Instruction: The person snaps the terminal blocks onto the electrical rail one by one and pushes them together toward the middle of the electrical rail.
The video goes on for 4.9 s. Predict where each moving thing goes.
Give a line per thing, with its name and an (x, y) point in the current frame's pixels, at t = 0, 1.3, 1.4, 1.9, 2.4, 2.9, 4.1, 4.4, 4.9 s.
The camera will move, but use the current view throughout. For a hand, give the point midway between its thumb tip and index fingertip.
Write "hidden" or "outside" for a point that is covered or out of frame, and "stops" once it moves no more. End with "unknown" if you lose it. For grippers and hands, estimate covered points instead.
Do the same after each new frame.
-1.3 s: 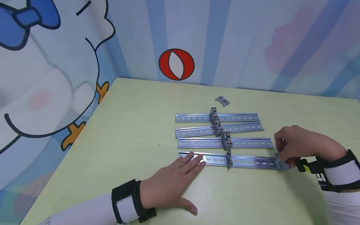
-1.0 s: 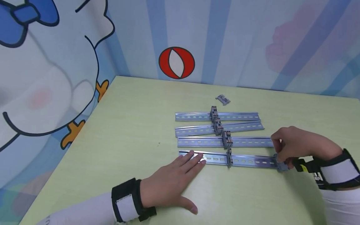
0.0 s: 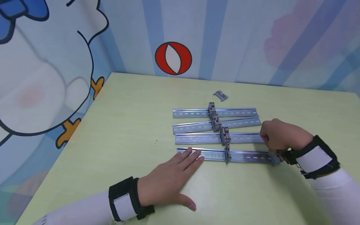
gray terminal block: (274, 158) (264, 155) (262, 155) (248, 154) (235, 154) (233, 154) (229, 156) stops
right hand: (263, 146) (258, 148) (256, 149) (243, 149) (233, 148) (230, 151) (230, 142) (232, 130) (224, 101)

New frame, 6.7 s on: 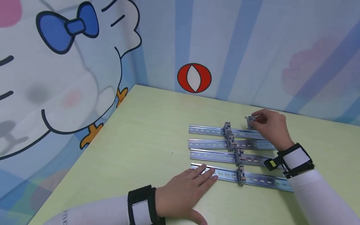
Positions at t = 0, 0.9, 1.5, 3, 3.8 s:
gray terminal block: (251, 122) (275, 162) (294, 184) (291, 181) (290, 181)
right hand: (245, 118) (267, 154) (283, 174) (282, 171) (284, 175)

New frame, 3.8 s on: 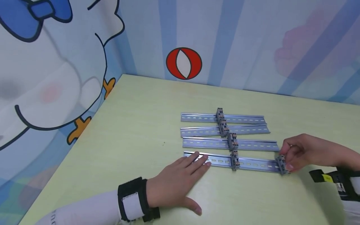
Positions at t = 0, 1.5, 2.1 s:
gray terminal block: (282, 164) (248, 161) (231, 159)
right hand: (277, 158) (245, 156) (232, 155)

